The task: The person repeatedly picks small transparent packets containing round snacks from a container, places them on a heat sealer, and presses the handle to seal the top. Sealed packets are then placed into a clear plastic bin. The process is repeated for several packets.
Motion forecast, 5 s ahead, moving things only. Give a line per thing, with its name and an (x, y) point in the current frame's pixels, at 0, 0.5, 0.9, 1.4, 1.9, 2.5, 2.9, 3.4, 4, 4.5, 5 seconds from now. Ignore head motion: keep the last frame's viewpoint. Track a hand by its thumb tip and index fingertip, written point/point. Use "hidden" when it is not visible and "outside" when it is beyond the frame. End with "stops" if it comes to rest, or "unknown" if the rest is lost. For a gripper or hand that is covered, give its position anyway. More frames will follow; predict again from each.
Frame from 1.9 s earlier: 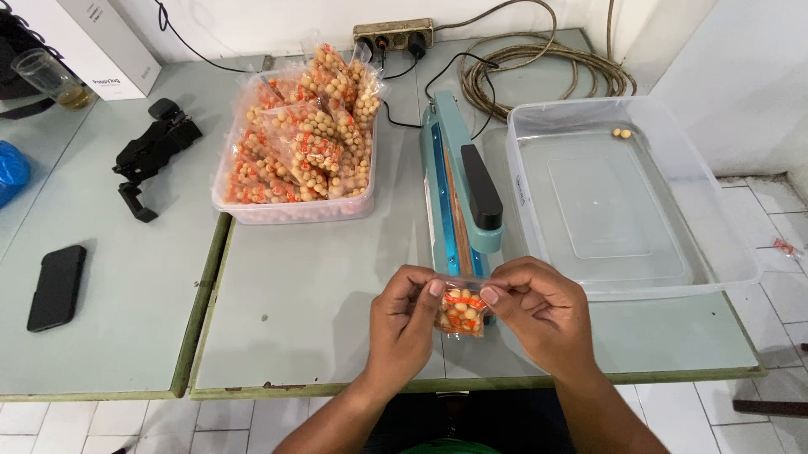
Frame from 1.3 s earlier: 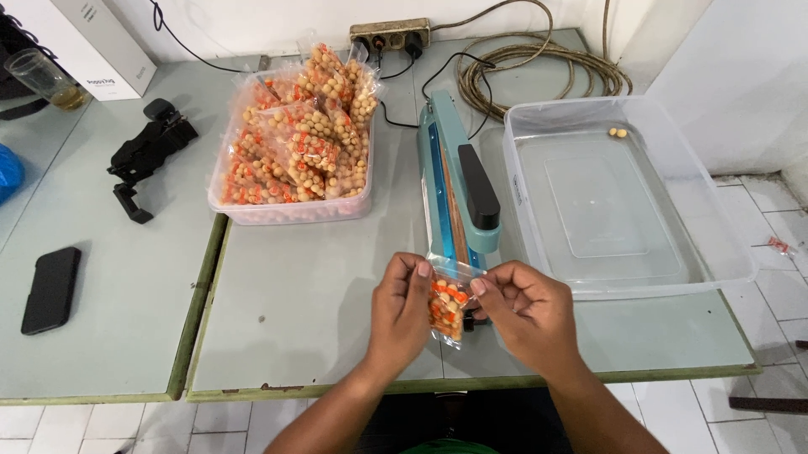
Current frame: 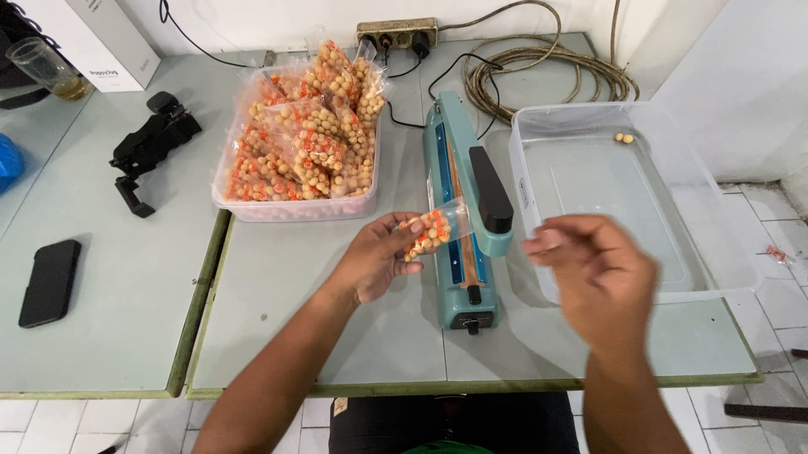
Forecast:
small clear snack packet with orange print: (432, 231) (433, 209) (429, 210) (428, 206) (424, 210) (428, 201) stops
teal heat sealer lever with black grip: (480, 177) (480, 177) (466, 172) (460, 175) (471, 177) (461, 186) (461, 191) stops
left hand: (419, 223)/(424, 221) (428, 202)/(425, 200) (427, 199)/(425, 198) (424, 202)/(423, 198) (427, 199)/(425, 197) (432, 196)/(427, 195) (432, 196)/(427, 194) (431, 196)/(427, 194) (424, 195)/(421, 193) stops
right hand: (544, 238)/(544, 231) (557, 160)/(564, 147) (413, 173)/(425, 154) (399, 191)/(407, 182) (399, 167)/(406, 171) (397, 254)/(426, 257) (395, 268)/(428, 272) (400, 274)/(431, 281) (403, 273)/(433, 281) stops

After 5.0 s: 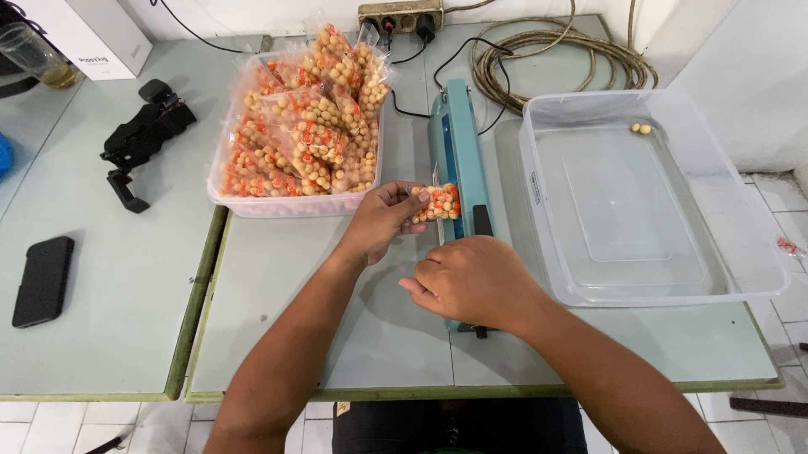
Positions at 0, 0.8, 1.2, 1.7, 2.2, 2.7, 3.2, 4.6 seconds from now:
teal heat sealer lever with black grip: (472, 194) (471, 194) (472, 194) (473, 189) (480, 166) (498, 179) stops
left hand: (428, 193)/(425, 192) (410, 176)/(428, 191) (430, 193)/(428, 197) (433, 194)/(429, 198) (429, 199)/(427, 198) (430, 198)/(430, 197) (435, 194)/(432, 197) (443, 196)/(435, 189)
right hand: (414, 277)/(438, 286) (415, 277)/(442, 289) (413, 275)/(447, 290) (412, 266)/(452, 280) (408, 230)/(441, 254) (417, 149)/(439, 184) (531, 159)/(533, 158) (489, 213)/(496, 215)

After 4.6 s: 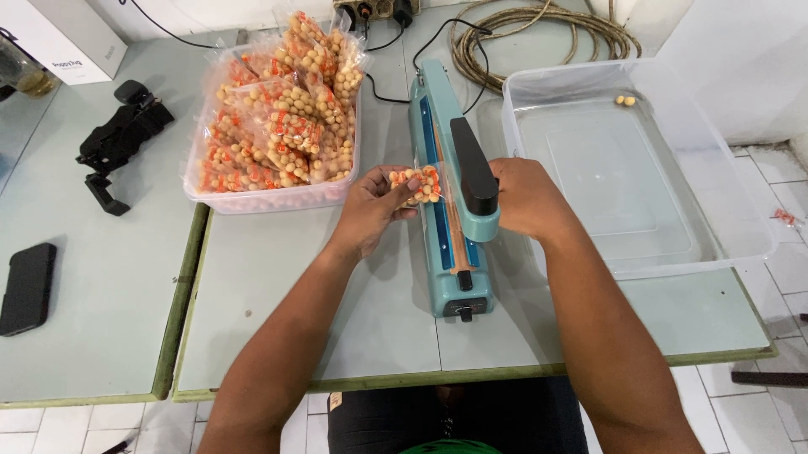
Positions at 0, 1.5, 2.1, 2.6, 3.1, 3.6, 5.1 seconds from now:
small clear snack packet with orange print: (420, 185) (425, 187) (429, 186) (428, 186) (428, 186) (428, 184) (407, 84)
left hand: (419, 179)/(413, 174) (432, 166)/(429, 173) (433, 164)/(432, 166) (433, 165)/(432, 166) (434, 165)/(433, 169) (428, 159)/(428, 162) (379, 76)/(380, 64)
right hand: (467, 195)/(476, 197) (459, 172)/(465, 175) (456, 166)/(465, 174) (460, 169)/(468, 178) (455, 171)/(465, 180) (451, 170)/(453, 177) (438, 93)/(442, 50)

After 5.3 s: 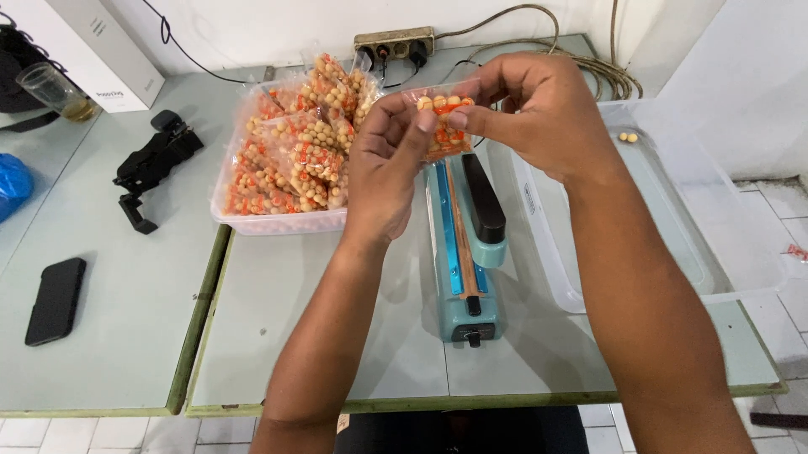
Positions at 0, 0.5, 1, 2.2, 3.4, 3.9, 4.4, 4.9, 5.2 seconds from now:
small clear snack packet with orange print: (443, 121) (441, 123) (442, 114) (557, 129) (533, 131) stops
small clear snack packet with orange print: (318, 160) (318, 160) (318, 160) (318, 160) (318, 160) (318, 160) (307, 155) (370, 202) (420, 187)
left hand: (426, 117)/(425, 103) (415, 107)/(422, 103) (441, 129)/(428, 111) (399, 218)/(388, 204) (358, 193)/(337, 186) (303, 165)/(266, 159) (282, 144)/(287, 139) (341, 176)/(336, 161) (398, 157)/(381, 128)
right hand: (449, 116)/(455, 97) (449, 115)/(456, 102) (461, 97)/(469, 91) (563, 125)/(566, 115) (557, 125)/(578, 105) (516, 253)/(524, 253) (523, 243)/(524, 239) (520, 295)/(525, 271) (442, 195)/(452, 139)

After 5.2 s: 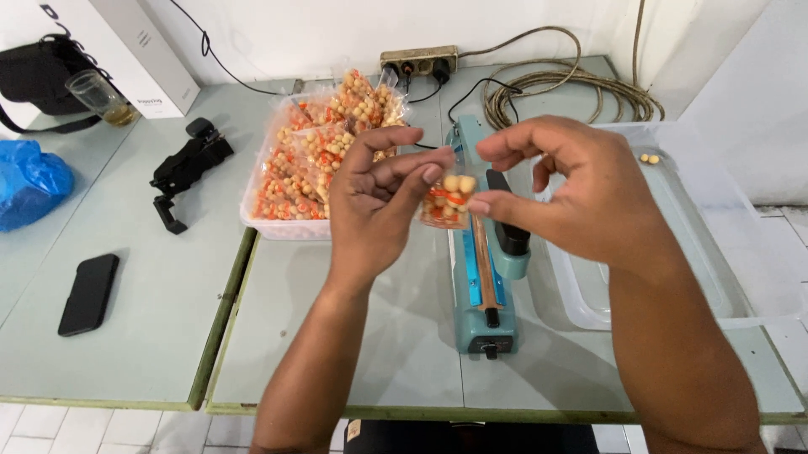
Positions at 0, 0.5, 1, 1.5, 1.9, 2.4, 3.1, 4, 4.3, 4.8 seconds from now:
small clear snack packet with orange print: (448, 197) (461, 164) (456, 163) (450, 164) (461, 148) (574, 122) (643, 186) (653, 199) (647, 199) (641, 199)
left hand: (432, 167)/(417, 140) (456, 153)/(454, 136) (449, 149)/(448, 133) (446, 146)/(439, 141) (449, 131)/(444, 107) (582, 93)/(581, 88) (437, 198)/(429, 171) (424, 238)/(425, 225) stops
right hand: (472, 205)/(484, 152) (482, 132)/(488, 129) (465, 156)/(467, 133) (456, 152)/(448, 128) (473, 128)/(470, 116) (597, 103)/(572, 90) (636, 171)/(637, 170) (660, 185)/(655, 183) (645, 183)/(642, 184) (650, 183)/(643, 177)

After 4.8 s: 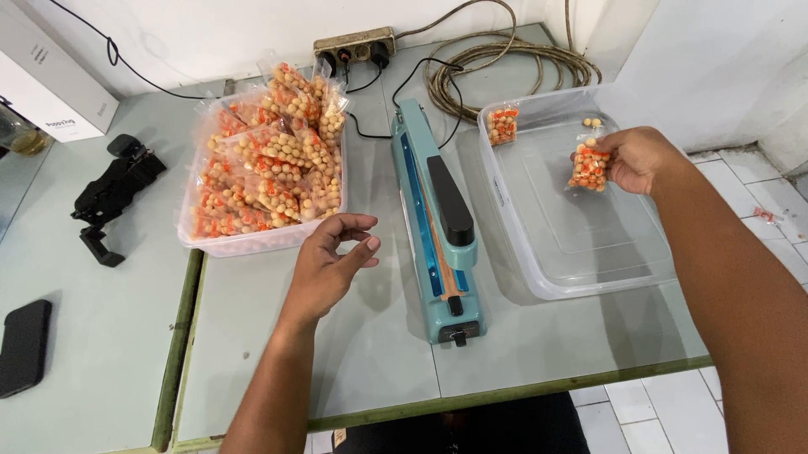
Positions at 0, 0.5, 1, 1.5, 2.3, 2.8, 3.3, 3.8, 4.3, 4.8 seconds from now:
small clear snack packet with orange print: (588, 164) (583, 150) (586, 157) (605, 152) (606, 117) (504, 326) (443, 315) stops
left hand: (374, 241)/(374, 226) (378, 241)/(378, 228) (379, 244)/(379, 230) (381, 248)/(382, 231) (386, 258)/(384, 235) (436, 344)/(430, 309) (434, 319)/(431, 303) (427, 295)/(433, 291) (421, 290)/(427, 291) (439, 310)/(441, 296)
right hand: (594, 147)/(587, 143) (585, 139)/(595, 132) (582, 149)/(594, 142) (597, 131)/(601, 132) (616, 99)/(612, 94) (524, 305)/(528, 283) (459, 318)/(483, 274) (468, 315)/(481, 277) (475, 299)/(476, 300) (470, 303)/(470, 301)

